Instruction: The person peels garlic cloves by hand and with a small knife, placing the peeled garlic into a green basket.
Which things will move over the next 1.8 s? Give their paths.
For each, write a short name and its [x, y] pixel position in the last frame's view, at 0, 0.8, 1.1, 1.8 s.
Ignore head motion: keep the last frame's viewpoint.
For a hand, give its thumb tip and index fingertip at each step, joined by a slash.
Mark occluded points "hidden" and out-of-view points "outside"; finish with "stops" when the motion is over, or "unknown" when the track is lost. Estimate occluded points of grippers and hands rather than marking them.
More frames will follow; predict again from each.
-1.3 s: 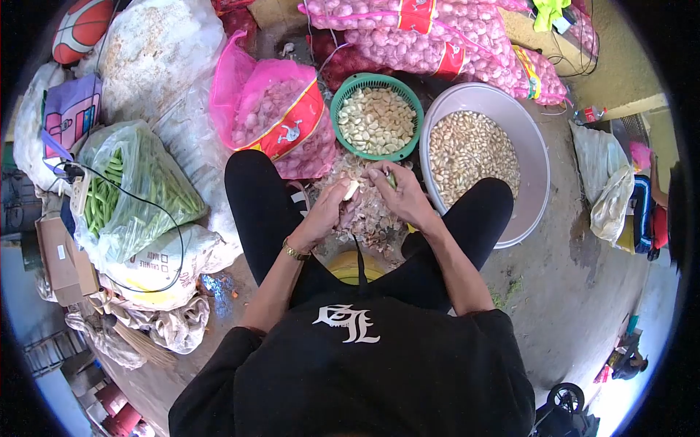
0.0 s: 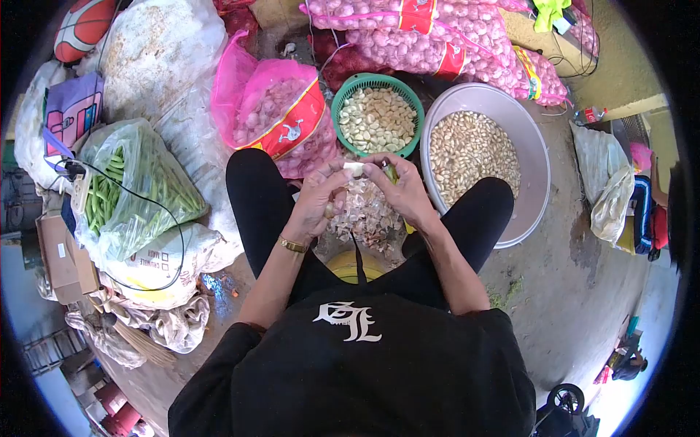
white garlic clove: [353, 169] [354, 171] [360, 176] [368, 183]
small knife with yellow-green handle: [390, 173] [392, 172] [387, 175] [407, 179]
left hand: [346, 170]/[350, 167] [340, 166]/[350, 167] [346, 170]/[354, 174] [357, 175]/[361, 181]
right hand: [367, 170]/[365, 163] [374, 178]/[384, 163] [363, 191]/[383, 164] [371, 196]/[393, 172]

